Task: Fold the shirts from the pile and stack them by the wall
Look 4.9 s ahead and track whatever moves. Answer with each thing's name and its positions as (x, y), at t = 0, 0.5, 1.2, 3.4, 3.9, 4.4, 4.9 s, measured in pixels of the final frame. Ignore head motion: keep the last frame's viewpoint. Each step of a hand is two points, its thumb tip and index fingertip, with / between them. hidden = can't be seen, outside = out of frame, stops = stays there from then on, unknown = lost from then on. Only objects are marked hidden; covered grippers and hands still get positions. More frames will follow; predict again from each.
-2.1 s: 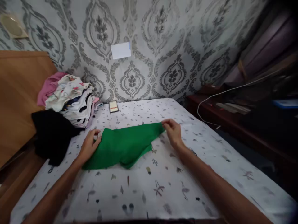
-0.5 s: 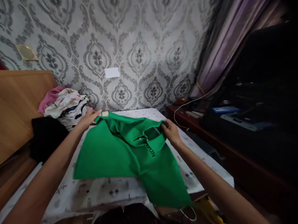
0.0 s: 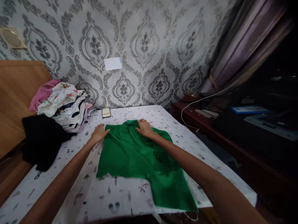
green polo shirt: (136, 157) (129, 143) (132, 144) stops
right hand: (137, 128)/(136, 124) (143, 107)/(142, 108) (157, 130)/(158, 125) (157, 120)/(158, 122) (158, 120)/(158, 123) (157, 126)/(157, 128) (158, 123)/(159, 126)

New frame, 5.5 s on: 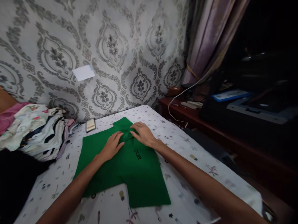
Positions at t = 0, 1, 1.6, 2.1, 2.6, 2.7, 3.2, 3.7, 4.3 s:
green polo shirt: (120, 163) (117, 162) (117, 161) (118, 160) (113, 158) (113, 162) (116, 161) (118, 161) (113, 160)
left hand: (124, 143)/(125, 135) (88, 138)/(88, 139) (91, 147)/(92, 142) (90, 139)/(92, 135) (81, 144)/(82, 142) (79, 147)/(83, 145) (78, 151)/(84, 149) (92, 148)/(91, 141) (79, 204)/(85, 189)
right hand: (131, 132)/(130, 129) (126, 115)/(125, 115) (127, 130)/(125, 130) (124, 120)/(125, 118) (128, 120)/(128, 117) (132, 126)/(130, 124) (137, 130)/(132, 133) (122, 136)/(121, 132) (162, 181)/(151, 175)

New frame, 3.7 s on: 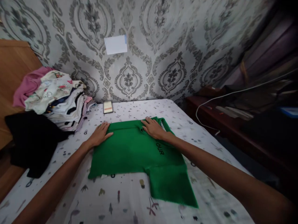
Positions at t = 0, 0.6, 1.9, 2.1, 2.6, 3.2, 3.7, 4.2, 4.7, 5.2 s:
green polo shirt: (134, 149) (137, 149) (132, 141) (135, 139) (136, 141) (135, 139) stops
left hand: (111, 130)/(109, 123) (101, 181)/(105, 168) (97, 153)/(96, 149) (110, 144)/(109, 140) (153, 127)/(150, 128) (152, 128)/(152, 124) (147, 156)/(146, 144) (124, 162)/(124, 146) (93, 152)/(96, 148) (98, 152)/(96, 152)
right hand: (142, 126)/(141, 122) (195, 187)/(181, 177) (175, 137)/(172, 133) (179, 143)/(176, 137) (179, 151)/(176, 138) (182, 148)/(179, 140) (145, 135)/(142, 127) (143, 135)/(142, 127) (129, 147)/(125, 142) (129, 145)/(128, 145)

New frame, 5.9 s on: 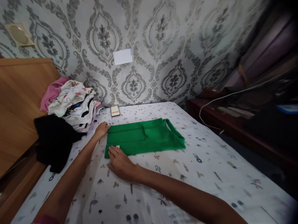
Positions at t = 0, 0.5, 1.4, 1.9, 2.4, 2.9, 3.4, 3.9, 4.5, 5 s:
green polo shirt: (142, 137) (142, 137) (159, 134) (164, 136) (160, 136) (158, 137) (156, 137) (159, 135) (158, 136) (160, 138)
left hand: (109, 126)/(108, 126) (112, 126)/(109, 125) (159, 113)/(155, 113) unknown
right hand: (107, 163)/(107, 152) (113, 152)/(110, 151) (177, 143)/(179, 140) (181, 146)/(181, 140) (185, 143)/(180, 138) (158, 125)/(154, 122) (157, 126)/(155, 124) (155, 123)/(153, 119) (155, 124)/(154, 120) (168, 126)/(168, 126)

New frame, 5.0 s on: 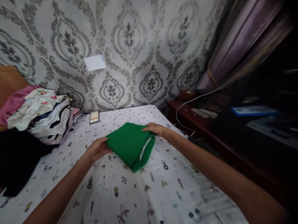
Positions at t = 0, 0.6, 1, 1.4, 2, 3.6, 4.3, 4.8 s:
green polo shirt: (130, 144) (131, 145) (139, 142) (136, 146) (135, 149) (142, 110) stops
left hand: (110, 140)/(111, 141) (114, 140)/(115, 142) (130, 162)/(130, 162) (135, 166)/(132, 174) (137, 131)/(135, 129) (137, 106)/(133, 104) (137, 119)/(133, 114) (105, 148)/(106, 138)
right hand: (140, 131)/(141, 131) (142, 134)/(142, 133) (138, 125)/(134, 124) (135, 128)/(130, 123) (155, 148)/(161, 146) (150, 106)/(148, 104) unknown

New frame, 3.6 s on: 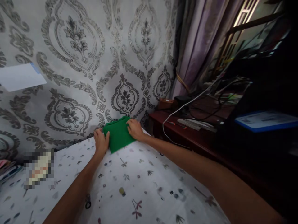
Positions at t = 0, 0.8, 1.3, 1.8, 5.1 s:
left hand: (110, 132)/(106, 128) (112, 155)/(107, 144) outside unknown

